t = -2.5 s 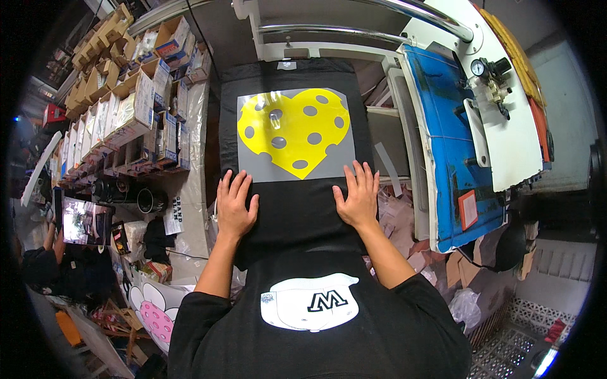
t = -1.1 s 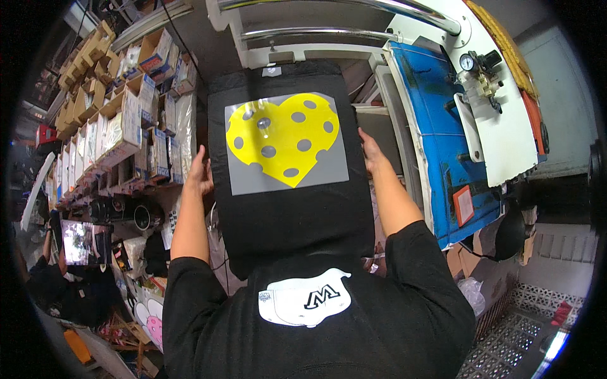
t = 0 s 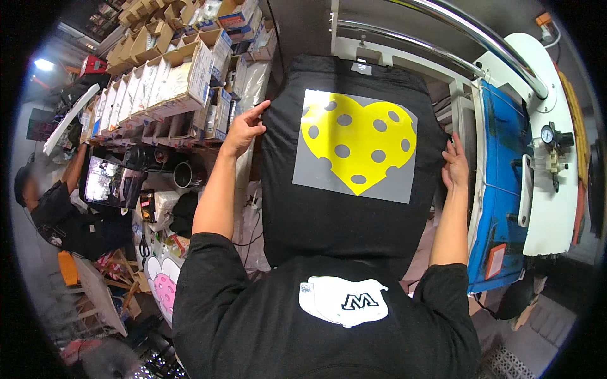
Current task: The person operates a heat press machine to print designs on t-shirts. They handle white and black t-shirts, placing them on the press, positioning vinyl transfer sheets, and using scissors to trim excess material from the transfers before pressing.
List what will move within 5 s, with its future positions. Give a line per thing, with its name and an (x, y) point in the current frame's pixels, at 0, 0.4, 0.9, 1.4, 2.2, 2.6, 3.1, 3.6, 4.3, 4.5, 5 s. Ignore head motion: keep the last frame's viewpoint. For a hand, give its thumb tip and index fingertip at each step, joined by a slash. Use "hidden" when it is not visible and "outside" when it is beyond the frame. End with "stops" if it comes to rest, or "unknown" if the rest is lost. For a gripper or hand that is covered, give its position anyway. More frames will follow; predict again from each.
heat press head with blue plate: (517, 180) (517, 180) (517, 180) (517, 180) (517, 180) (517, 180) (517, 180) (514, 177) (443, 178) (406, 168) (364, 156)
left hand: (265, 130)/(267, 103) (262, 129)/(264, 103) (304, 164)/(304, 152) unknown
right hand: (444, 155)/(454, 133) (440, 152)/(452, 131) (399, 186)/(406, 170) (398, 186)/(405, 170) (434, 150)/(426, 147) (440, 156)/(449, 135) (459, 176)/(462, 164) (531, 234)/(526, 243) (444, 255)/(503, 263) (397, 251)/(475, 259) (356, 240)/(426, 239)

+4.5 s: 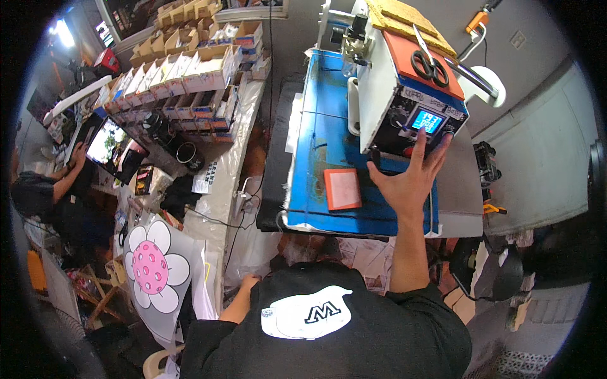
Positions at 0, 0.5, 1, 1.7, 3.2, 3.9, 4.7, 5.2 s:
heat press head with blue plate: (370, 128) (337, 127) (317, 124) stops
white Day Dinking t-shirt: hidden outside outside outside (490, 217) (432, 175) (456, 174) (448, 175)
left hand: (262, 279)/(260, 278) (278, 303)/(278, 303) (278, 331)/(277, 329) outside (431, 188)/(428, 184) (390, 97)/(386, 96) (428, 217)/(423, 217) (401, 218)/(392, 217)
right hand: (375, 164)/(424, 127) (342, 148)/(384, 110) (317, 174)/(283, 155) outside (505, 198)/(505, 196) (466, 125)/(466, 124) (461, 200)/(467, 186) (470, 207)/(468, 204)

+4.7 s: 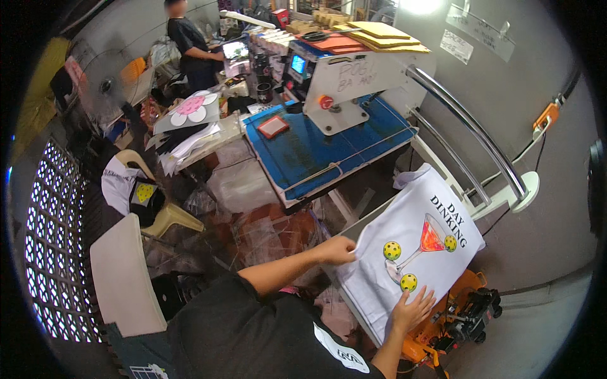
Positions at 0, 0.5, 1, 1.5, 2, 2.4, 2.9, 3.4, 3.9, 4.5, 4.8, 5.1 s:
heat press head with blue plate: (332, 114) (332, 114) (332, 114) (332, 114) (342, 120) (342, 121) (343, 120) (349, 123) (347, 120) (344, 131) (347, 134) (349, 139)
white Day Dinking t-shirt: (417, 248) (412, 249) (407, 255) (416, 249) stops
left hand: (353, 255)/(349, 253) (331, 230)/(327, 225) (318, 235)/(318, 238) (294, 108)/(286, 96) (313, 119)/(302, 105) (308, 130)/(307, 101) (320, 143)/(329, 113) (332, 135)/(334, 130) (324, 138)/(328, 129) (327, 137)/(325, 134) (319, 147)/(330, 134) (336, 148)/(352, 124)
right hand: (408, 294)/(428, 288) (414, 317)/(418, 317) (399, 341)/(396, 340) (397, 328)/(406, 329) (344, 307)/(367, 297) (345, 312)/(353, 305) (326, 200)/(329, 194) (295, 142)/(300, 139) (317, 171)/(320, 170) (311, 246)/(316, 244) (250, 206)/(257, 204) (216, 226)/(222, 230)

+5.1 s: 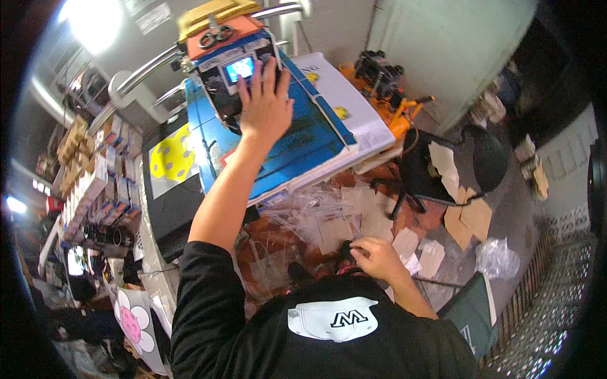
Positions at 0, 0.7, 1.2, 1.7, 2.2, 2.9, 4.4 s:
heat press head with blue plate: (256, 109) (261, 82) (253, 83) (261, 89) (261, 89) hidden hidden
left hand: (290, 102)/(287, 71) (275, 77)/(270, 53) (262, 63)/(242, 52) (373, 94)/(368, 88) (480, 100)/(476, 100) (432, 85)/(431, 88) outside
right hand: (351, 253)/(352, 247) (454, 251)/(455, 247) (489, 215)/(488, 211) (512, 182)/(511, 181) (508, 151)/(507, 153) (476, 128)/(475, 130) (391, 14)/(391, 16)

